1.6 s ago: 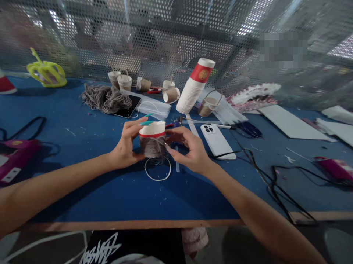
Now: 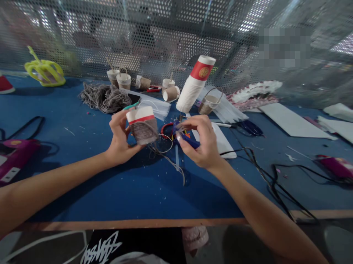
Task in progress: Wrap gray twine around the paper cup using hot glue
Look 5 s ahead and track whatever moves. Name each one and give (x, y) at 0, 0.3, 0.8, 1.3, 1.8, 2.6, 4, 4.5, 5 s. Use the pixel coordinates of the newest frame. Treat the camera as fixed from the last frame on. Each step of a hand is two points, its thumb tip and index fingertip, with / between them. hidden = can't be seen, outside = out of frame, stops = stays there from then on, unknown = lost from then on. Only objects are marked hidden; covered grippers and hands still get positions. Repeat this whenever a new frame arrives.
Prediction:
twine-wrapped paper cup with red stripe: (143, 125) (146, 128) (146, 127) (152, 136) (149, 130) (149, 133) stops
blue hot glue gun: (183, 136) (183, 136) (183, 136) (183, 136) (183, 136) (217, 113) (195, 133) (196, 133) (199, 132)
gray twine strand: (170, 155) (160, 150) (167, 165) (162, 151) stops
thin white ring: (162, 143) (163, 147) (164, 152) (165, 148) stops
left hand: (148, 144)/(127, 114) (152, 149)/(132, 117) (150, 146)/(134, 116) (149, 150)/(146, 119) (148, 145)/(141, 117) (146, 149)/(139, 116) (144, 148)/(148, 118) (147, 149)/(146, 118) (147, 149)/(144, 118)
right hand: (178, 138)/(179, 129) (161, 154)/(157, 149) (159, 163)/(167, 166) (171, 144)/(171, 128) (193, 129)/(194, 116) (208, 117)/(204, 123) (179, 144)/(190, 150) (181, 144)/(190, 149) (183, 143)/(193, 149)

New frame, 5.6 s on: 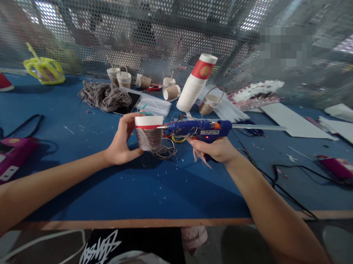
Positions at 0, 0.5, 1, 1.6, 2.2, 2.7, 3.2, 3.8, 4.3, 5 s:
twine-wrapped paper cup with red stripe: (149, 133) (148, 133) (146, 132) (145, 132) (144, 132) (151, 133) (150, 135) (154, 138) stops
blue hot glue gun: (202, 131) (204, 130) (204, 129) (204, 129) (203, 129) (185, 134) (182, 126) stops
gray twine strand: (164, 151) (164, 151) (163, 152) (163, 152) (162, 153) (161, 151) (165, 146) (167, 149) (171, 146) (171, 147)
left hand: (148, 150)/(141, 117) (146, 150)/(139, 116) (145, 154)/(136, 116) (143, 153)/(134, 116) (142, 156)/(133, 115) (149, 150)/(143, 116) (154, 150)/(148, 116) (155, 155)/(151, 119) (148, 158)/(138, 132) (147, 155)/(143, 134)
right hand: (184, 141)/(194, 147) (185, 142)/(195, 145) (189, 142)/(197, 147) (188, 142)/(199, 148) (186, 141)/(199, 149) (184, 149)/(190, 132) (164, 148)/(164, 140) (187, 132)/(184, 143) (178, 129)/(187, 144) (179, 133)/(185, 123)

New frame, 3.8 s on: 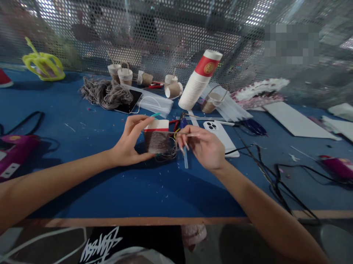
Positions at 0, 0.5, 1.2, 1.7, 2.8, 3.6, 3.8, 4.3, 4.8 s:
left hand: (157, 154)/(154, 117) (150, 157)/(141, 130) (149, 154)/(146, 132) (149, 158)/(138, 128) (148, 160)/(142, 136) (147, 159)/(145, 137) (148, 164)/(142, 134) (150, 163)/(146, 138) (147, 161)/(135, 140)
right hand: (191, 131)/(187, 142) (181, 127)/(191, 143) (182, 132)/(188, 122) (165, 159)/(178, 129) (166, 161)/(170, 137) (166, 161)/(171, 142) (165, 160)/(170, 142) stops

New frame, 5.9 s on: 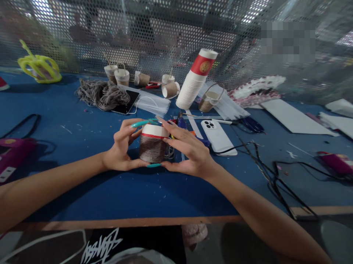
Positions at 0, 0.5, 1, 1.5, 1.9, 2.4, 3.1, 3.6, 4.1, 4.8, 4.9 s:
twine-wrapped paper cup with red stripe: (153, 143) (157, 144) (156, 144) (158, 140) (155, 136) (154, 136) (153, 133) stops
blue hot glue gun: (182, 123) (182, 123) (182, 123) (182, 123) (182, 123) (182, 123) (182, 123) (182, 123) (184, 132) (213, 115) (207, 121)
gray twine strand: (169, 153) (170, 154) (170, 153) (171, 152) (166, 152) (164, 150) stops
left hand: (148, 166)/(132, 129) (149, 164)/(141, 147) (150, 164)/(142, 146) (151, 160)/(139, 131) (149, 153)/(133, 125) (150, 154)/(131, 122) (151, 151)/(136, 116) (153, 148)/(141, 111) (152, 146)/(146, 114) stops
right hand: (161, 159)/(162, 144) (161, 160)/(162, 145) (161, 161)/(161, 148) (164, 157)/(175, 131) (166, 157)/(190, 122) (180, 134)/(196, 119) (167, 152)/(170, 147) (203, 106)/(197, 125) (189, 140)/(190, 133) (194, 123)/(198, 126) (187, 129)/(194, 131)

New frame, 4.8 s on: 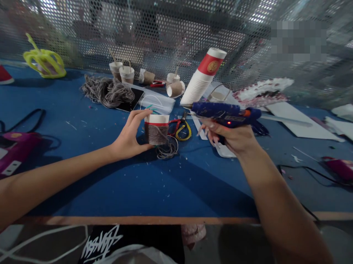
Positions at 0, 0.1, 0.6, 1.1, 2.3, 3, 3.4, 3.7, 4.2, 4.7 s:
blue hot glue gun: (226, 116) (219, 122) (207, 131) (207, 131) (208, 131) (212, 130) (214, 130) stops
left hand: (155, 143)/(153, 112) (156, 143)/(155, 113) (158, 144)/(157, 115) (158, 145)/(157, 115) (155, 146)/(152, 114) (154, 145)/(152, 111) (154, 145)/(151, 114) (154, 146)/(149, 115) (154, 148)/(148, 114) (154, 149)/(145, 114)
right hand: (202, 123)/(204, 126) (195, 129)/(200, 132) (188, 138)/(194, 138) (188, 138)/(195, 141) (192, 138)/(198, 143) (194, 138)/(200, 144) unknown

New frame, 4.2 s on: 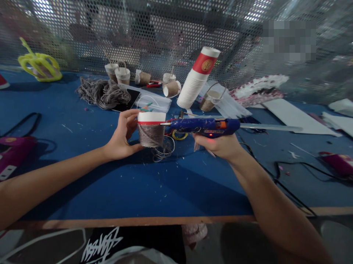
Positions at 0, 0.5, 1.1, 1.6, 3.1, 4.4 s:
blue hot glue gun: (210, 127) (209, 127) (210, 126) (203, 125) (181, 124) (181, 124)
gray twine strand: (161, 150) (160, 150) (158, 150) (158, 149) (181, 143) (183, 135)
left hand: (150, 148)/(142, 114) (150, 149)/(140, 115) (147, 149)/(137, 114) (146, 148)/(136, 112) (149, 146)/(143, 111) (148, 155)/(136, 123)
right hand: (192, 136)/(199, 141) (193, 136)/(200, 143) (194, 136)/(201, 142) (189, 131)/(198, 134) (174, 138)/(182, 151) (177, 125)/(185, 141)

